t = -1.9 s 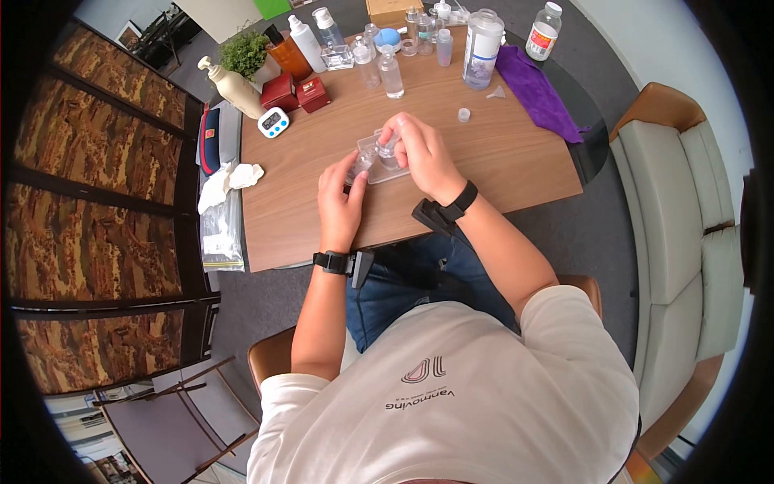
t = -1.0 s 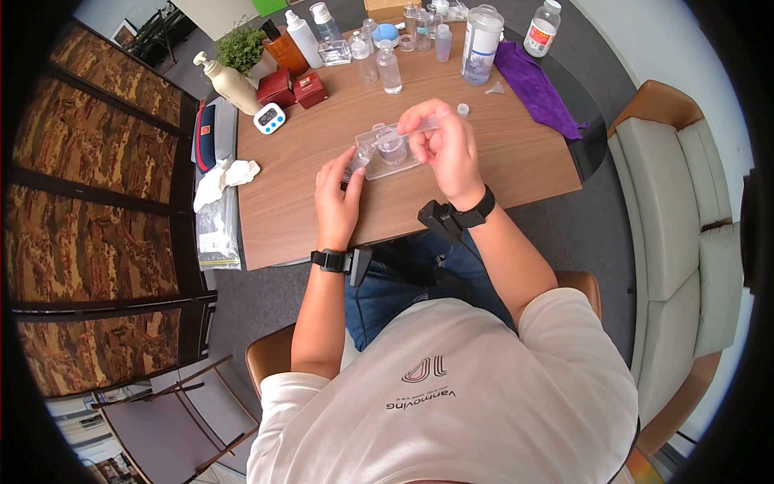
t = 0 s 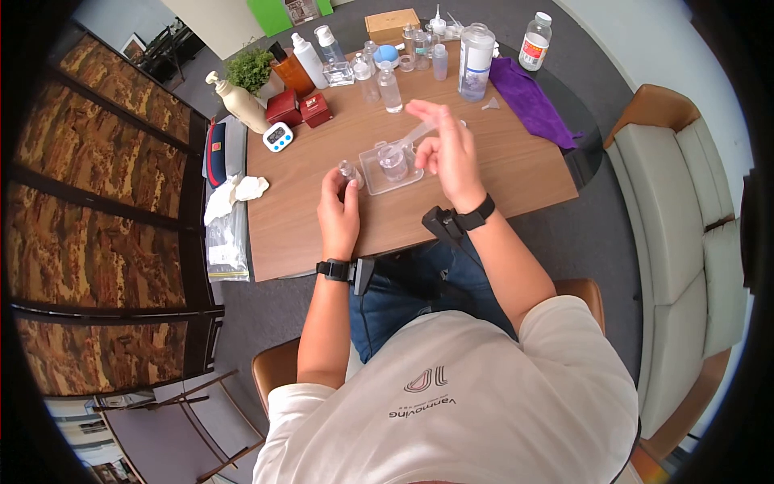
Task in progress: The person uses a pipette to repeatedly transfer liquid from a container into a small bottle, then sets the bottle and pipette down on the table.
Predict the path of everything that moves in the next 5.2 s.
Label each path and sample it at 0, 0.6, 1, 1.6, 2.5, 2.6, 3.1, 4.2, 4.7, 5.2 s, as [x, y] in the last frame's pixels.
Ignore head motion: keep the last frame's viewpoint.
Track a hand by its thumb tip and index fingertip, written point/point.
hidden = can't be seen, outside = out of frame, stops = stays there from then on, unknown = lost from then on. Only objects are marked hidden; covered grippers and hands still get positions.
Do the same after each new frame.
clear plastic pipette: [412, 136] [393, 152] [393, 152] [393, 152] [393, 152] [393, 152] [393, 152] [393, 152] [390, 149] [397, 143]
left hand: [354, 181]/[339, 168] [355, 190]/[328, 170] [276, 352]/[257, 341] [281, 393]/[254, 394] [280, 393]/[253, 393] [280, 393]/[254, 393] [273, 386]/[252, 383] [345, 181]/[348, 149] [344, 187]/[349, 165] [350, 182]/[345, 162]
right hand: [443, 109]/[412, 112] [526, 213]/[518, 203] [592, 265]/[587, 267] [585, 283]/[581, 281] [583, 286]/[582, 283] [583, 285]/[582, 281] [585, 274]/[583, 268] [440, 77]/[412, 97] [389, 137]/[377, 147] [399, 126]/[385, 144]

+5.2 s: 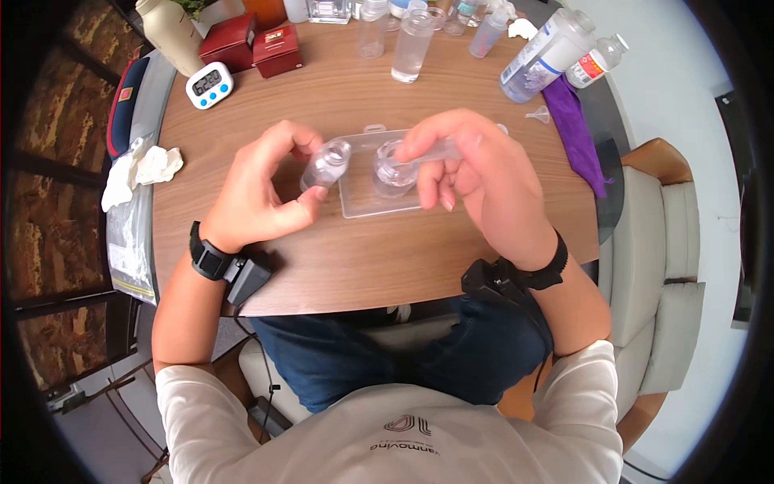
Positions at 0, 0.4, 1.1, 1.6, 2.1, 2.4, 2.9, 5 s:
clear plastic pipette: [433, 152] [503, 150] [501, 154] [485, 151] [434, 153] [433, 154] [527, 152] [434, 153]
small clear bottle: [325, 166] [335, 171] [348, 177] [341, 159] stops
left hand: [314, 192]/[312, 153] [324, 192]/[324, 154] [335, 197]/[340, 160] [331, 186]/[329, 148] stops
right hand: [463, 126]/[413, 150] [601, 125]/[544, 152] [633, 146]/[559, 157] [586, 139]/[507, 151] [490, 122]/[412, 147] [484, 126]/[414, 149] [647, 160]/[591, 171] [469, 131]/[414, 151]

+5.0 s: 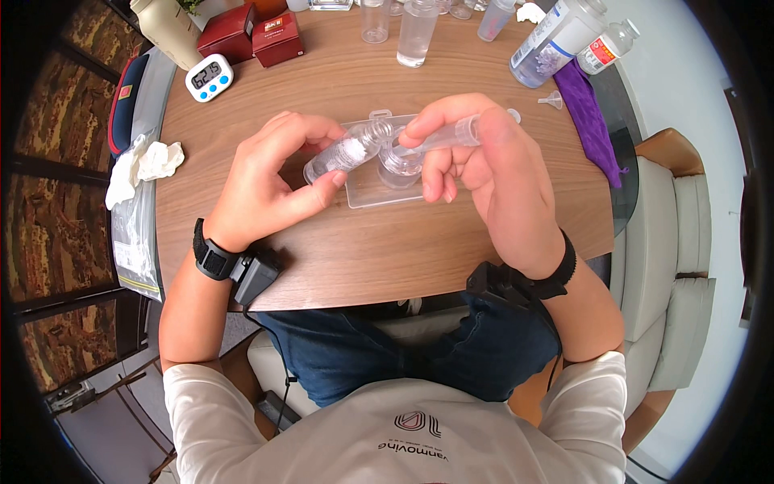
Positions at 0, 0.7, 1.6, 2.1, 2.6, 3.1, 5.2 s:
clear plastic pipette: [443, 137] [535, 146] [493, 146] [437, 144] [440, 144] [471, 142] [437, 143]
right hand: [480, 111]/[420, 135] [667, 161]/[595, 167] [619, 138]/[512, 144] [473, 121]/[417, 145] [475, 122]/[419, 146] [569, 122]/[492, 144] [476, 120]/[418, 141]

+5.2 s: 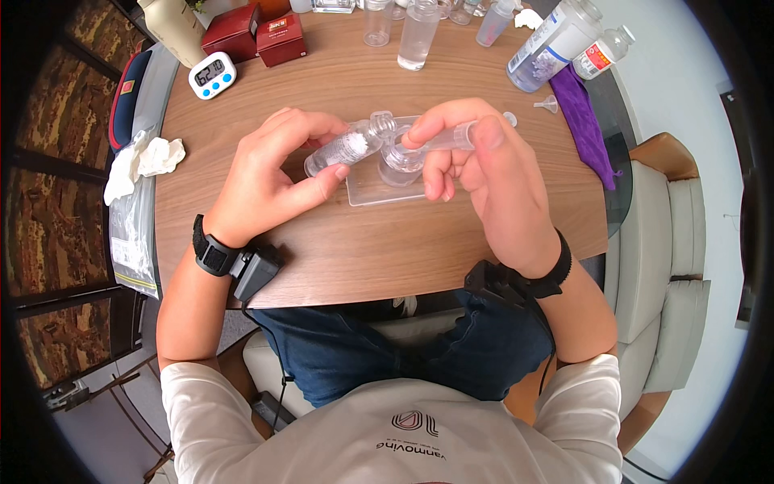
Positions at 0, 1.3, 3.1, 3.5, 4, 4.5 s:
clear plastic pipette: [440, 140] [506, 125] [444, 137] [467, 136] [505, 130] [502, 130]
right hand: [477, 119]/[422, 139] [643, 145]/[564, 132] [480, 116]/[423, 137] [548, 113]/[481, 133] [638, 142]/[568, 137] [645, 148]/[562, 138]

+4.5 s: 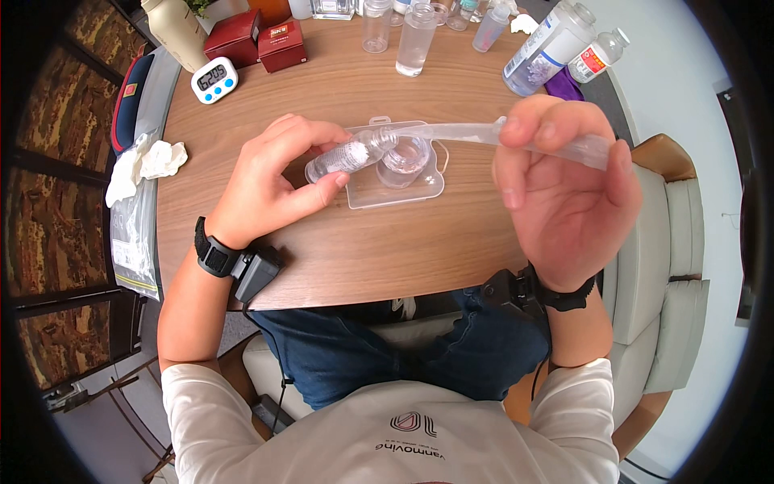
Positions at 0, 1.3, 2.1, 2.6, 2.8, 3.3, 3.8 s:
clear plastic pipette: [495, 133] [435, 141] [523, 133] [502, 133] [501, 133] [469, 138] [435, 137]
right hand: [634, 146]/[552, 140] [469, 121]/[415, 138] [644, 153]/[577, 148] [634, 148]/[560, 144] [638, 149]/[558, 145] [574, 122]/[490, 132] [476, 114]/[415, 129]

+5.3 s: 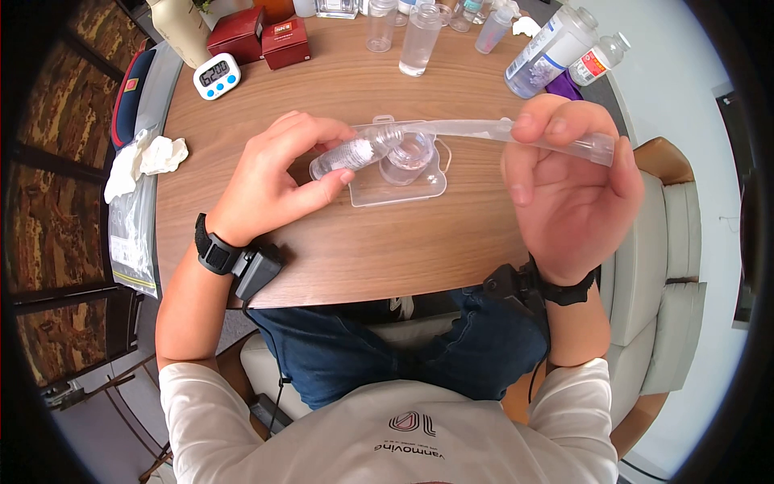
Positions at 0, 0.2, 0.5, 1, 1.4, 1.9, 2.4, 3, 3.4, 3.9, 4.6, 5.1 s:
clear plastic pipette: [504, 131] [503, 131] [516, 131] [441, 136] [442, 135] [442, 135] [509, 131] [501, 127] [512, 133] [442, 135] [442, 135] [456, 142]
right hand: [631, 142]/[560, 135] [633, 145]/[557, 136] [640, 146]/[570, 140] [479, 108]/[423, 125] unknown

